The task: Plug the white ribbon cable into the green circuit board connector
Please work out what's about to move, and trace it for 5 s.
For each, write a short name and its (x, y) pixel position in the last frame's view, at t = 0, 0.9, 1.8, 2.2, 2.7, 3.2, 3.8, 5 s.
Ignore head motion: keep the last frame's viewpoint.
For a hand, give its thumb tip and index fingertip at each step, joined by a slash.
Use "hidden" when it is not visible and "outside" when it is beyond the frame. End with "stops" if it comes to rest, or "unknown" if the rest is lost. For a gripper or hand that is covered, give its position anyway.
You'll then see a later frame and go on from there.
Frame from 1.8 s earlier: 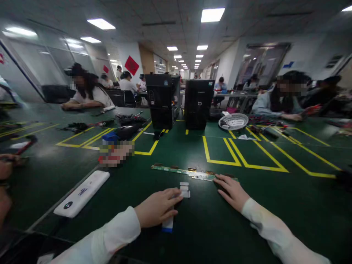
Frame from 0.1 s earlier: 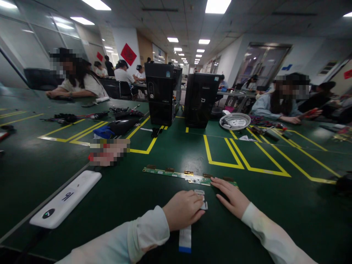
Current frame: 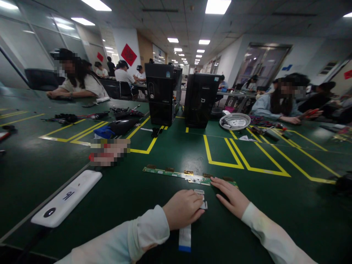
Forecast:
white ribbon cable: (186, 230) (185, 214) (202, 203) (202, 203) (201, 196) stops
left hand: (204, 213)/(206, 202) (180, 181)/(173, 187) (205, 215)/(206, 196) (207, 217)/(206, 198) (209, 219)/(205, 196) (210, 219)/(205, 195) (210, 217)/(206, 195) (213, 219)/(206, 195)
right hand: (218, 195)/(210, 184) (246, 182)/(240, 173) (212, 192)/(206, 184) (206, 193)/(200, 183) (212, 194)/(205, 183) stops

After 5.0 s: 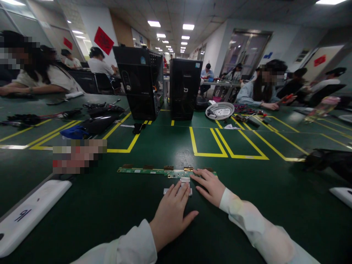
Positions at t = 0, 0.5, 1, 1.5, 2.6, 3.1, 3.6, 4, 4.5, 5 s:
left hand: (198, 212)/(191, 189) (197, 212)/(192, 188) (195, 210)/(192, 187) (195, 211)/(190, 188) (193, 218)/(190, 188) (194, 217)/(191, 188) (195, 216)/(191, 187) (195, 215)/(191, 187) (194, 213)/(191, 186) (195, 210)/(191, 185)

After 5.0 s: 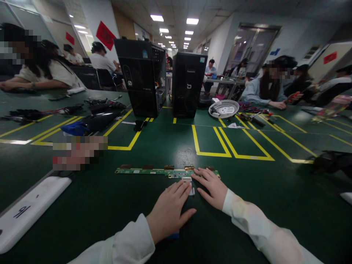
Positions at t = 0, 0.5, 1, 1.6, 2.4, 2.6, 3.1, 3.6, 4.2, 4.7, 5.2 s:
white ribbon cable: (191, 188) (191, 189) (173, 201) (215, 211) (272, 185) (265, 170) (264, 169) (228, 176) (143, 217) stops
long green circuit board: (168, 172) (167, 174) (166, 178) (209, 182) (296, 185) (287, 171) (286, 167) (294, 172) (294, 172) (291, 171) hidden
left hand: (197, 211)/(193, 185) (197, 210)/(193, 185) (159, 191)/(166, 188) (156, 195)/(163, 195) (159, 196)/(167, 190) (159, 195)/(167, 190) (158, 194)/(166, 188) (159, 194)/(166, 187) (154, 168)/(157, 168) stops
right hand: (199, 188)/(191, 176) (198, 188)/(191, 175) (197, 188)/(188, 178) (234, 216)/(224, 196) (295, 200)/(293, 191) (283, 181)/(283, 176) (276, 174)/(279, 174) (241, 180)/(237, 172) (162, 222)/(155, 200) (261, 160)/(263, 156) unknown

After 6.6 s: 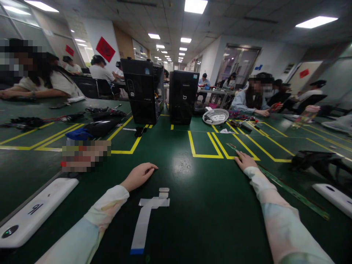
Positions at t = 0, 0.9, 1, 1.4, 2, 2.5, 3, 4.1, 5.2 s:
white ribbon cable: (146, 213) (146, 213) (146, 213) (146, 213) (146, 213) (146, 213) (167, 200) (177, 184) (177, 183)
long green circuit board: (265, 172) (251, 173) (247, 172) (233, 171) (161, 171) (159, 171) (156, 173) (157, 171) (158, 170)
left hand: (154, 169)/(157, 169) (154, 170)/(158, 170) (154, 170)/(158, 169) (154, 169)/(157, 169) (151, 164)/(153, 163) (158, 180)/(164, 178) (167, 215)/(174, 194) (184, 207)/(181, 185) (180, 201)/(181, 184)
right hand: (235, 157)/(236, 153) (276, 167)/(282, 158) unknown

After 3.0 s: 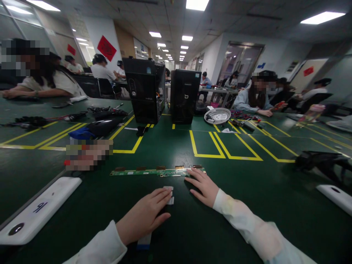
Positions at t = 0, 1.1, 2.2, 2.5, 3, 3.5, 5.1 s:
white ribbon cable: (169, 199) (179, 184) (179, 183) (179, 182) (164, 196) (163, 197) (247, 224)
long green circuit board: (158, 172) (159, 171) (160, 170) (161, 170) (160, 170) (162, 171) (242, 192)
left hand: (169, 214)/(176, 193) (186, 206)/(183, 185) (182, 200)/(183, 183) (181, 200)/(183, 183) (167, 176)/(171, 169) (136, 157)/(135, 157) (136, 157)/(134, 159)
right hand: (191, 189)/(185, 178) (187, 186)/(182, 174) (188, 187)/(182, 174) (188, 187)/(182, 174) (188, 187)/(183, 174) (178, 196)/(171, 181) (267, 236)/(257, 212)

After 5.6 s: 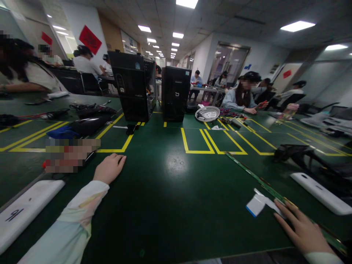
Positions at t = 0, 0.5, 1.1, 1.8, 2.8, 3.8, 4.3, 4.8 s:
white ribbon cable: (259, 202) (252, 184) (249, 165) (246, 171) (135, 215) (132, 217) stops
long green circuit board: (269, 189) (270, 183) (268, 169) stops
right hand: (277, 214)/(273, 201) (266, 195)/(269, 189) (260, 171)/(264, 172) (256, 174)/(258, 172) (154, 213)/(149, 194) (236, 157)/(240, 154) (251, 161)/(258, 163) (254, 160)/(260, 161)

